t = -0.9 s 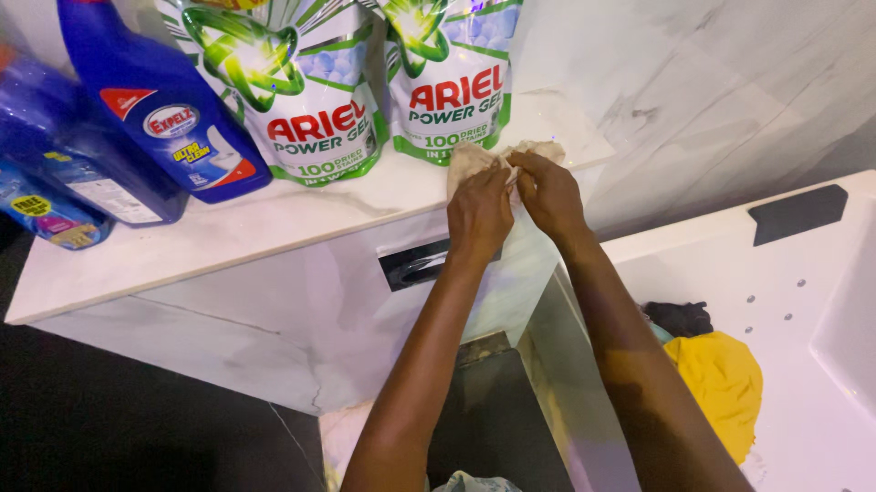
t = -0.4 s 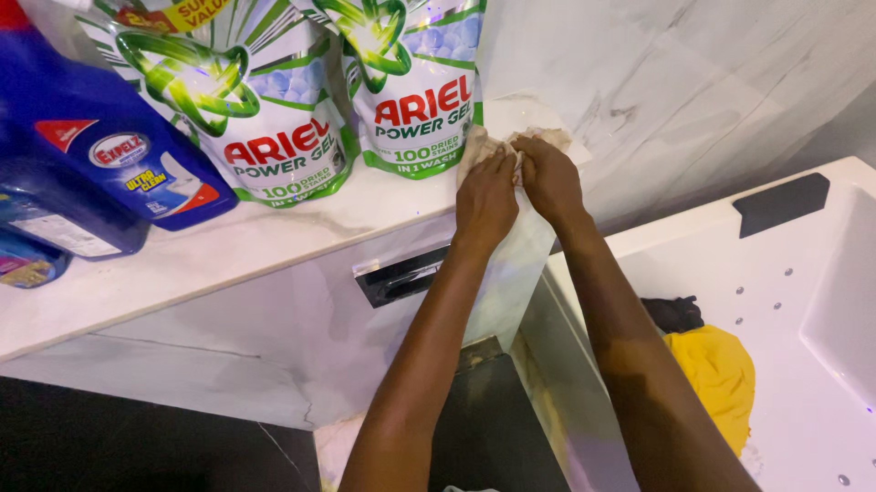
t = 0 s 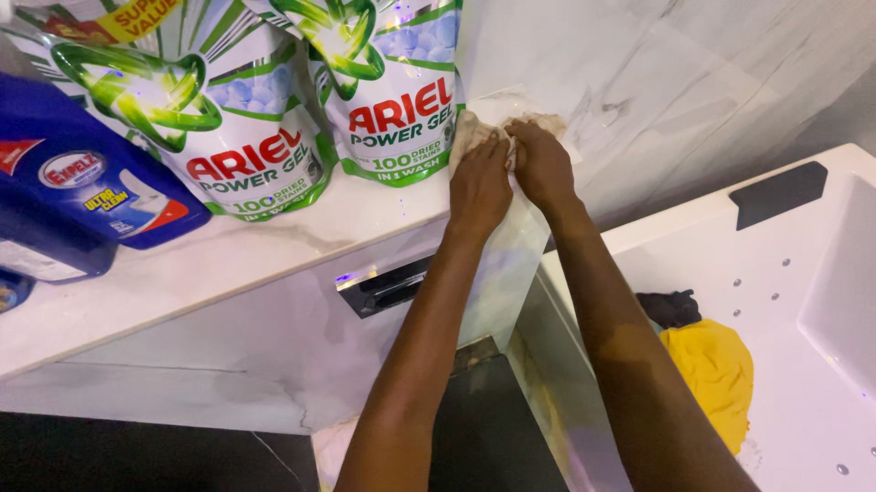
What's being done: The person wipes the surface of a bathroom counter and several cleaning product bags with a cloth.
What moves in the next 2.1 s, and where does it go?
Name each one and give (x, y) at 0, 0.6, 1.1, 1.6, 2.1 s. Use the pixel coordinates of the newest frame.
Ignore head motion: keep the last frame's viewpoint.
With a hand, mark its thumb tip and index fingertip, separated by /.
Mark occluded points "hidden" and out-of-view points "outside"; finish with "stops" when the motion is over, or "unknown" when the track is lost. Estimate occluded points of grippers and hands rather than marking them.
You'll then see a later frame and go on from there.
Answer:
beige wiping cloth: (504, 133) (510, 116) (503, 125) (486, 163) (434, 193)
left hand: (502, 165)/(505, 141) (499, 149)/(504, 118) (501, 158)/(502, 132) (483, 194)/(483, 169) (437, 224)/(436, 203)
right hand: (520, 140)/(510, 127) (516, 127)/(511, 107) (512, 131)/(500, 119) (495, 180)/(484, 160) (455, 204)/(436, 189)

